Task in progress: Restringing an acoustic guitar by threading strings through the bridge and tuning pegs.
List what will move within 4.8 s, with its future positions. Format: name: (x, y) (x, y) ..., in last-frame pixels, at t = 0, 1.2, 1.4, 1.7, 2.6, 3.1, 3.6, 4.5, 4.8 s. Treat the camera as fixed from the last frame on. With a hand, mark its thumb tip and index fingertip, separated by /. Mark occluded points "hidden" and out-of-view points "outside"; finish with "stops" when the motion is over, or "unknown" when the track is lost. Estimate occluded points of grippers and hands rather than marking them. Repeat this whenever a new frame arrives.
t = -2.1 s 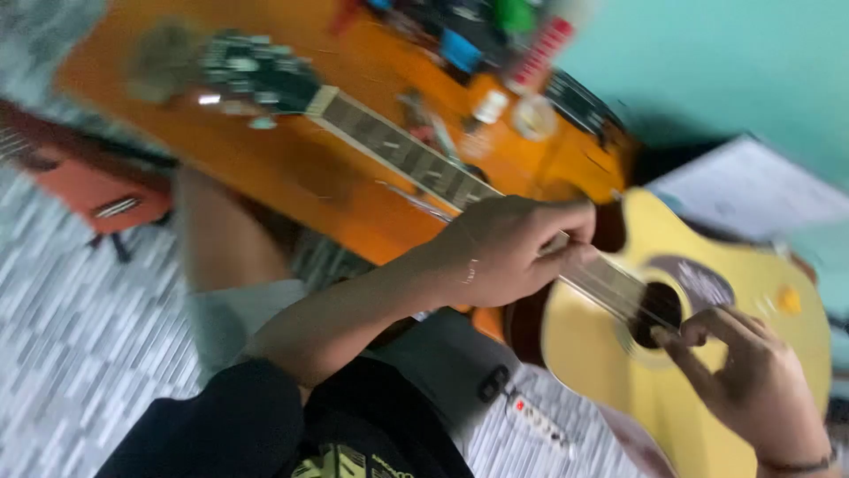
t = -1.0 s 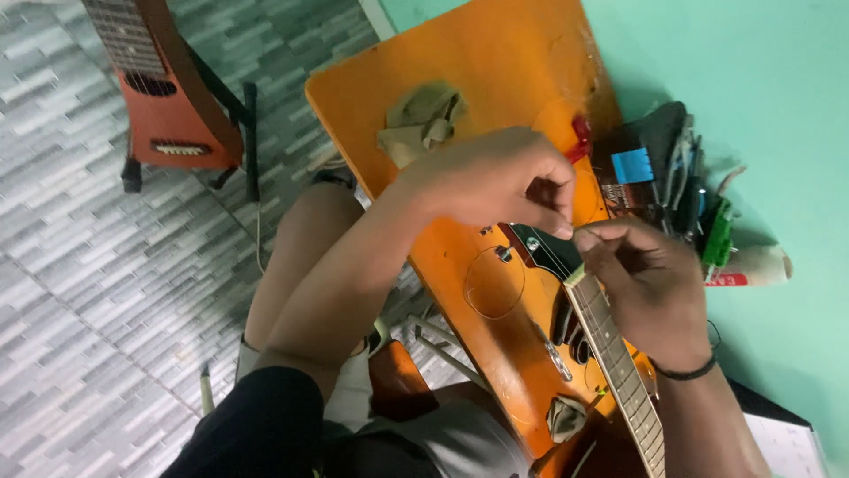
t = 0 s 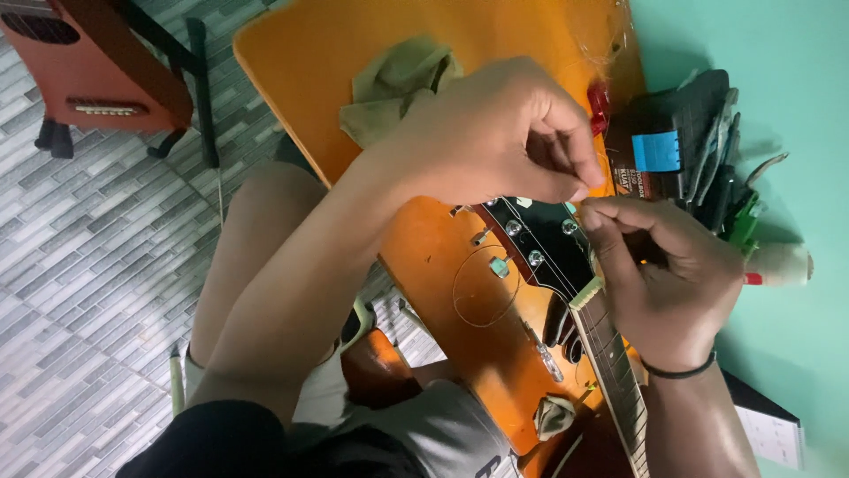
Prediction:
thin metal guitar string: (582, 203) (566, 204) (560, 197) (563, 200) (567, 203) (566, 201) (577, 236) (573, 236) (580, 249)
left hand: (584, 192)/(589, 190) (541, 157)/(540, 149) (544, 145)/(527, 150) (550, 159)/(518, 171) (549, 162)/(524, 180) (549, 157)/(528, 182) (548, 164)/(543, 185) (528, 171)/(533, 178) (507, 194)/(495, 198)
right hand: (597, 209)/(597, 207) (584, 219)/(588, 220) (573, 215)/(576, 214) (572, 224)/(571, 220) (576, 223)/(583, 221) (577, 222)/(579, 214) (578, 220)/(581, 215) (571, 206)/(573, 197) (565, 215)/(565, 203)

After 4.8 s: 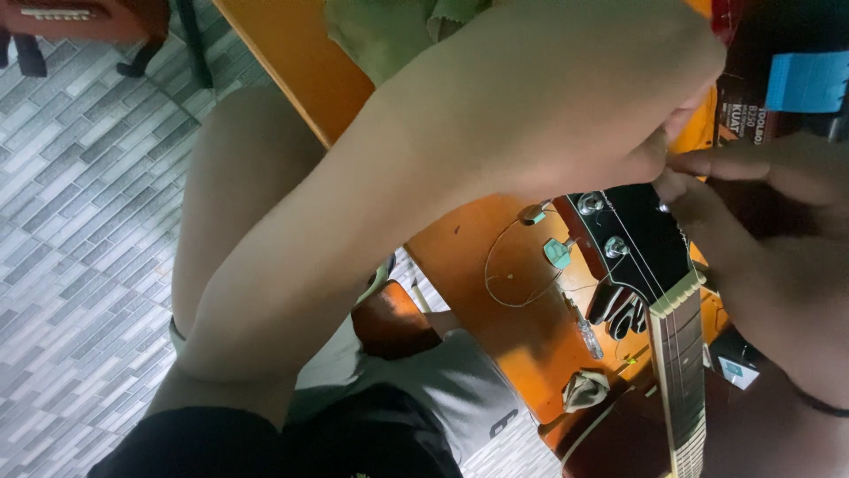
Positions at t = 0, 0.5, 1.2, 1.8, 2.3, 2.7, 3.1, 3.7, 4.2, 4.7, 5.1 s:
thin metal guitar string: (682, 232) (675, 212) (679, 226) (686, 222) (690, 223) (685, 223) (683, 223) (687, 225) stops
left hand: (579, 145)/(563, 151) (639, 92)/(597, 99) (619, 84)/(614, 94) (619, 80)/(625, 94) (620, 72)/(631, 83) (645, 53)/(647, 71) (624, 81)/(636, 63) (659, 95)/(666, 55) (643, 102)/(647, 95) (653, 104)/(630, 119) (639, 96)/(627, 106)
right hand: (665, 180)/(667, 161) (690, 261)/(698, 228) (705, 305)/(714, 292) (724, 307)/(719, 293) (718, 310)/(712, 291) (704, 320)/(720, 317) (740, 250)/(747, 249) (671, 129)/(650, 112) (676, 117)/(638, 121) (673, 124)/(644, 142) (716, 110)/(696, 93)

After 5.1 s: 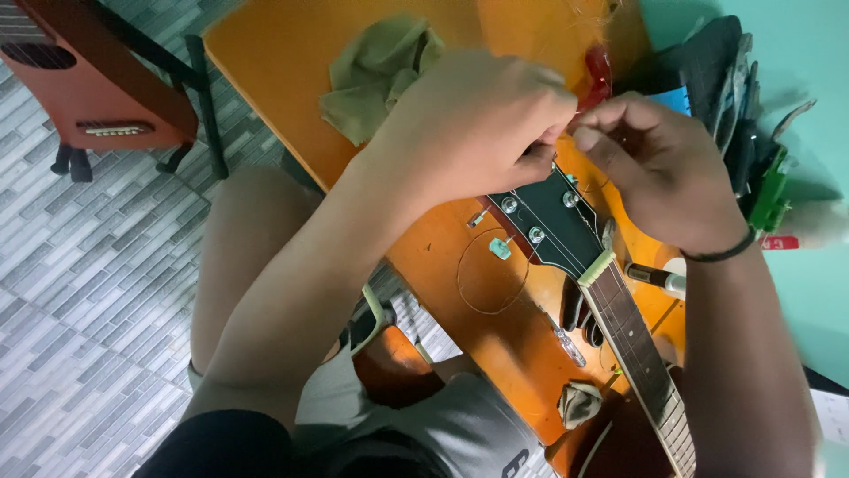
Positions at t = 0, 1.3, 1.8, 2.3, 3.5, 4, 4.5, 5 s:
left hand: (528, 138)/(518, 144) (518, 132)/(511, 134) (526, 132)/(516, 136) (516, 135)/(514, 137) (556, 148)/(523, 144) (538, 149)/(527, 144) (546, 144)/(527, 147) (538, 144)/(529, 151)

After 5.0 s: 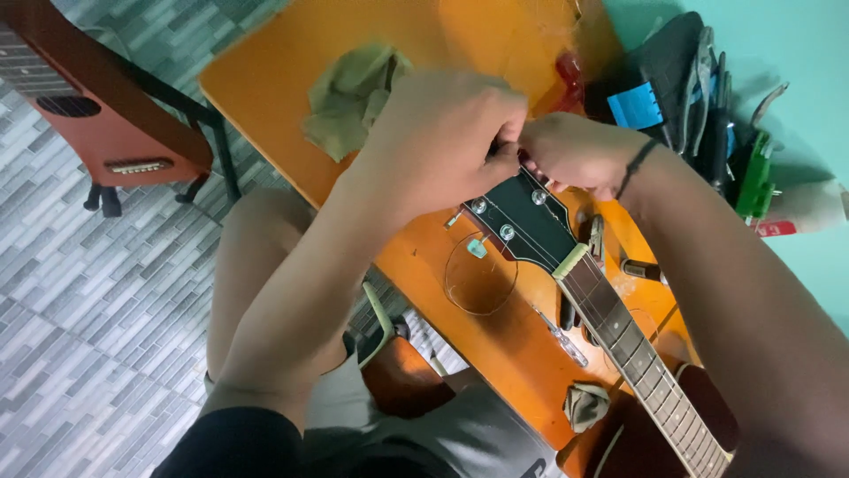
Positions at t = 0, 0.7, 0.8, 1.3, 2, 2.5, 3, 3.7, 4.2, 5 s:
left hand: (493, 146)/(482, 152) (499, 144)/(487, 150) (501, 142)/(487, 150) (503, 142)/(485, 151) (496, 138)/(488, 151) (505, 137)/(483, 152) (506, 139)/(486, 147) (509, 151)/(513, 146) (502, 146)/(494, 154) (511, 132)/(484, 154)
right hand: (545, 172)/(536, 179) (532, 155)/(539, 174) (524, 142)/(533, 164) (527, 131)/(535, 165) (521, 162)/(501, 162) (542, 155)/(543, 179) (523, 157)/(517, 170) (521, 149)/(532, 171) (524, 153)/(519, 167) (527, 148)/(521, 155)

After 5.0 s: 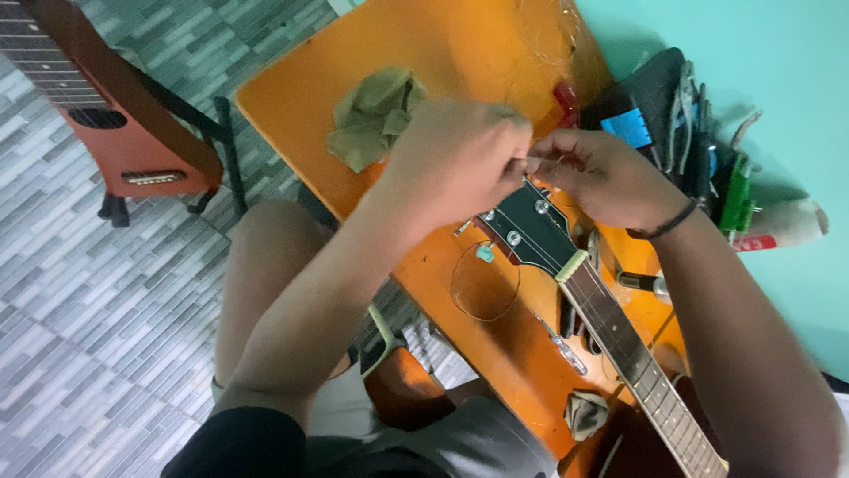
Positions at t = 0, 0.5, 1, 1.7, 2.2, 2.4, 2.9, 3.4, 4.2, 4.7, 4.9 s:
thin metal guitar string: (560, 227) (560, 228) (559, 227) (559, 227) (559, 228) (559, 227) (526, 183) stops
left hand: (519, 149)/(496, 167) (512, 158)/(498, 166) (525, 165)/(498, 162) (515, 162)/(488, 169) (507, 150)/(494, 166) (514, 158)/(497, 163) (503, 161)/(494, 159) (509, 167)/(490, 160) (507, 178)/(513, 179) (505, 169)/(500, 179) (500, 177)/(489, 183)
right hand: (531, 165)/(525, 171) (528, 165)/(524, 171) (525, 170)/(516, 172) (540, 169)/(530, 162) (528, 170)/(520, 176) (528, 168)/(522, 178) (527, 192)/(533, 174) (544, 197)/(545, 194) (538, 194)/(533, 195) stops

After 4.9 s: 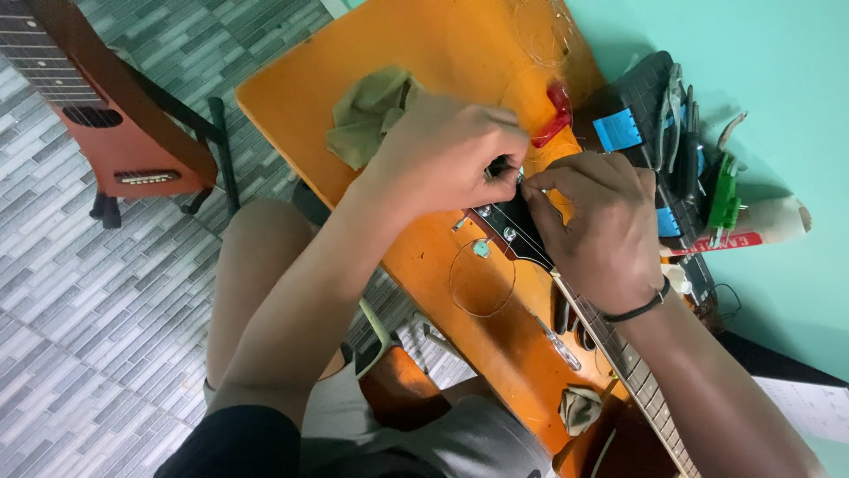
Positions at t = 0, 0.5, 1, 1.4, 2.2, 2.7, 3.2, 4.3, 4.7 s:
thin metal guitar string: (523, 182) (521, 181) (555, 222) stops
left hand: (500, 174)/(489, 179) (496, 168)/(485, 179) (505, 163)/(490, 170) (505, 166)/(491, 172) (503, 166)/(488, 175) (506, 162)/(488, 175) (503, 160)/(483, 172) (511, 160)/(488, 175) (511, 161)/(487, 173)
right hand: (537, 192)/(535, 191) (534, 191)/(533, 189) (526, 174)/(510, 165) (528, 154)/(523, 162) (524, 172)/(507, 169) (525, 163)/(546, 178) (525, 141)/(548, 184) (528, 179)/(542, 185) (523, 144)/(537, 180)

